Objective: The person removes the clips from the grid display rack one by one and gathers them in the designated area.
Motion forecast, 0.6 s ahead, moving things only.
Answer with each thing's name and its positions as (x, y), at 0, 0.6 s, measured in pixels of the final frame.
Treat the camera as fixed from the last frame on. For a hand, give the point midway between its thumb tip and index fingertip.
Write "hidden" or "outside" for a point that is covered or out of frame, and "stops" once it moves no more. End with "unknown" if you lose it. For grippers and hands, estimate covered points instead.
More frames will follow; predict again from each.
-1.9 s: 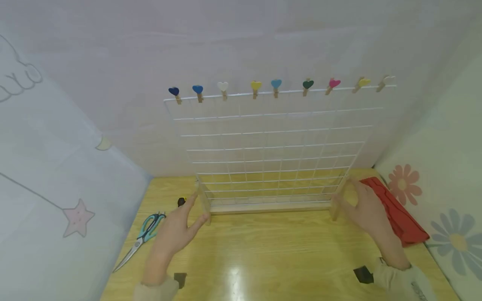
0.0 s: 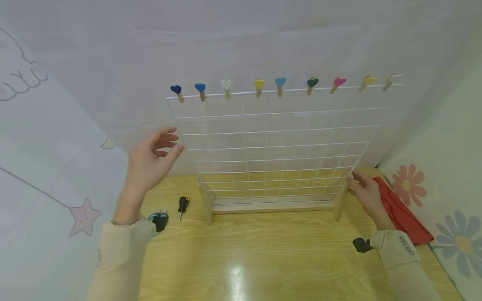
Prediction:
left hand: (173, 138) (163, 105)

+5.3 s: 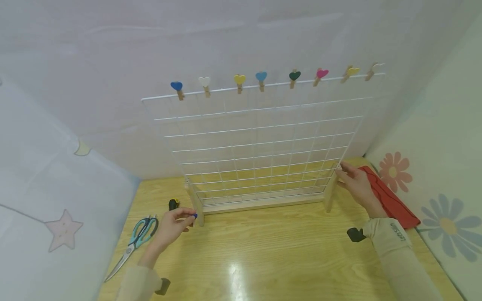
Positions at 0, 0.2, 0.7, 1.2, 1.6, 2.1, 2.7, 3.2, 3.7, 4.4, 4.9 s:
navy heart clip: (195, 218) (198, 225) (200, 232) stops
left hand: (189, 216) (191, 222) (192, 228) (194, 231) (193, 232) (193, 230) (193, 231) (191, 230) (182, 218) (176, 186) (178, 160)

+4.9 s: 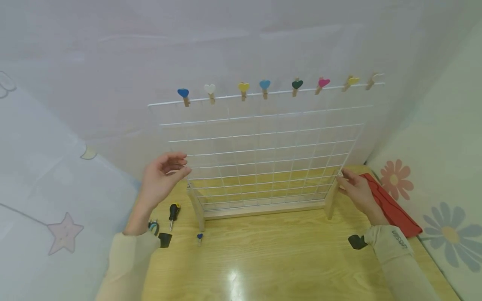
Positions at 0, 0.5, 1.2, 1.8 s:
left hand: (182, 164) (180, 122) (180, 90) (181, 91)

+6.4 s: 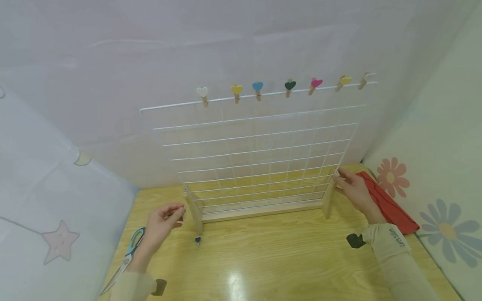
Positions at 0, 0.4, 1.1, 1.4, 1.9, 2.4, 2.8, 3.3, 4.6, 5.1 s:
blue heart clip: (182, 215) (180, 226) (186, 241) (187, 244) stops
left hand: (178, 208) (175, 219) (178, 235) (180, 239) (182, 240) (184, 240) (184, 240) (180, 236) (188, 201) (192, 170)

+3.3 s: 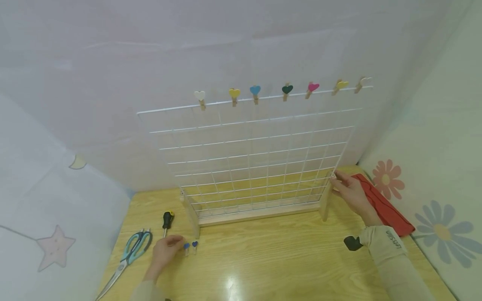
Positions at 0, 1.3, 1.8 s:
left hand: (177, 240) (185, 205) (189, 173)

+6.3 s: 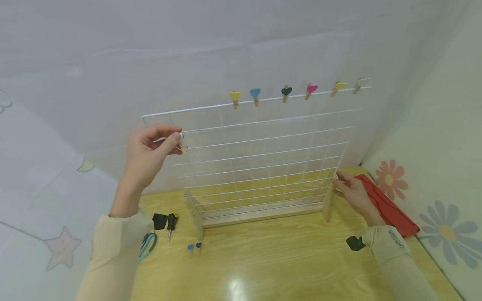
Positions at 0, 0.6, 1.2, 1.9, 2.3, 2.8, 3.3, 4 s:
white heart clip: (182, 142) (190, 181) (196, 205) (182, 232) (175, 242) (177, 250) (182, 253) (184, 250)
left hand: (177, 135) (183, 175) (188, 200) (176, 226) (168, 236) (170, 246) (175, 248) (177, 245)

